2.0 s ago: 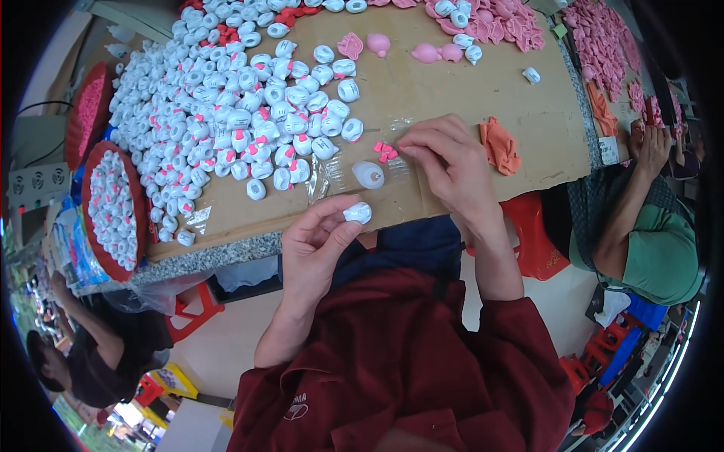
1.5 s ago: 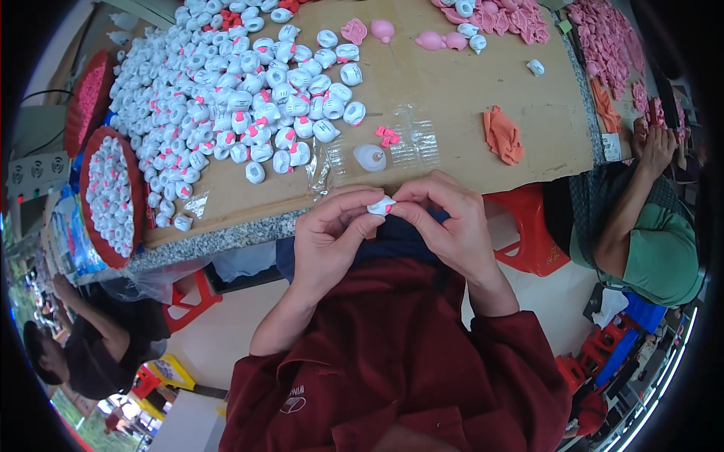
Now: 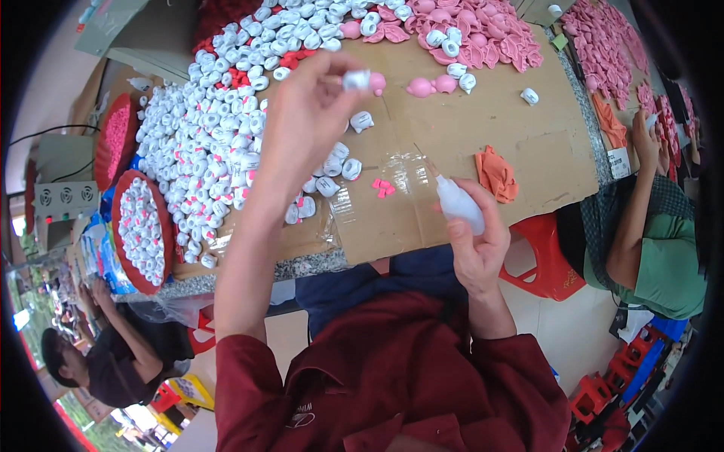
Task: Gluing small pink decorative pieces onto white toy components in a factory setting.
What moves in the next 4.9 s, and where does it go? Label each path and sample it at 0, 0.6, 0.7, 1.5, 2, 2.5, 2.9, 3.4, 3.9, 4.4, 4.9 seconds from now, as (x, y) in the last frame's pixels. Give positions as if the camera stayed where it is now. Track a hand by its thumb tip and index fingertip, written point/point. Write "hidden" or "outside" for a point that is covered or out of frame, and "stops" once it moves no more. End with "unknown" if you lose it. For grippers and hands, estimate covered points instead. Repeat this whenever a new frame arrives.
translucent glue bottle: (459, 205) (435, 239) (433, 239) (443, 203) (420, 169) (420, 169) (420, 169) (420, 169) (420, 169) (415, 172) (443, 185)
white toy head: (356, 80) (353, 214) (354, 215) (352, 225) (356, 235) (354, 241) (357, 236) (366, 245) (342, 195) hidden hidden
small pink bow: hidden hidden hidden hidden (384, 193) (382, 202) (371, 231) (369, 238) hidden hidden hidden
left hand: (361, 94)/(359, 76) (355, 228)/(333, 180) (357, 230)/(335, 181) (354, 241)/(345, 210) (357, 249)/(349, 224) (352, 255)/(348, 229) (359, 251)/(348, 227) (366, 258)/(363, 238) (346, 218)/(346, 202) (270, 66)/(266, 61) (253, 83)/(259, 66)
right hand: (448, 220)/(458, 183) (420, 251)/(426, 219) (418, 251)/(424, 219) (431, 214)/(442, 182) (426, 205)/(436, 189) (398, 206)/(397, 195) (390, 235)/(387, 224) (380, 243)/(380, 235) (399, 229)/(402, 220) (416, 190)/(431, 161) (431, 195)/(449, 172)

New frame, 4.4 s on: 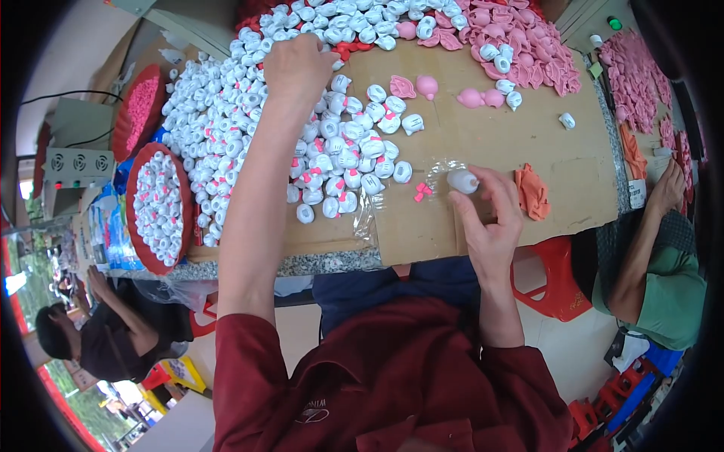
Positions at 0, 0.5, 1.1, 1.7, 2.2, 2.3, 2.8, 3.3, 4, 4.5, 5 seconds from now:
translucent glue bottle: (462, 181) (488, 196) (478, 243) (490, 228) (491, 241) (483, 241) (485, 202) (498, 206) (515, 207) (478, 263) (471, 256)
white toy head with pink bow: hidden (308, 67) (379, 201) hidden hidden hidden hidden hidden hidden hidden hidden
white toy head: hidden hidden hidden hidden (397, 188) (424, 222) hidden hidden hidden hidden hidden
white toy head: hidden hidden hidden hidden hidden hidden hidden hidden (374, 12) (389, 223) (395, 224)
left hand: (321, 54)/(316, 49) (300, 69)/(308, 52) (369, 208)/(368, 185) (323, 39)/(319, 27) (377, 200)/(372, 169) (395, 218)/(391, 192) (409, 273)/(412, 269) (426, 286)/(433, 270) (376, 25)/(375, 5) (379, 232)/(381, 205) (385, 233)/(388, 206)
right hand: (457, 198)/(476, 172) (473, 205)/(492, 185) (461, 254)/(475, 220) (474, 236)/(488, 205) (465, 252)/(485, 219) (460, 247)/(477, 216) (478, 206)/(488, 176) (497, 210)/(496, 182) (515, 220)/(503, 187) (457, 272)/(468, 239) (450, 265)/(461, 237)

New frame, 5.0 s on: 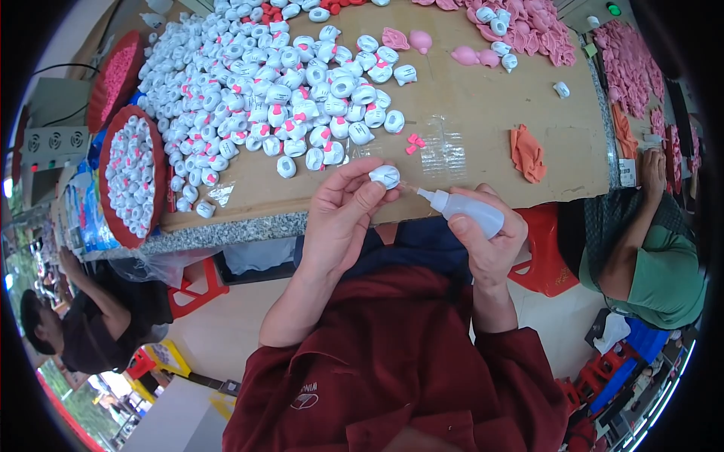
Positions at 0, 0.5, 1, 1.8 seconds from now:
translucent glue bottle: (469, 212) (472, 212) (489, 178) (470, 137)
white toy head: (385, 177) (380, 180) (375, 183) (374, 200)
right hand: (446, 222)/(457, 193) (454, 217)/(458, 190) (471, 185)/(484, 154) (416, 163)/(414, 154)

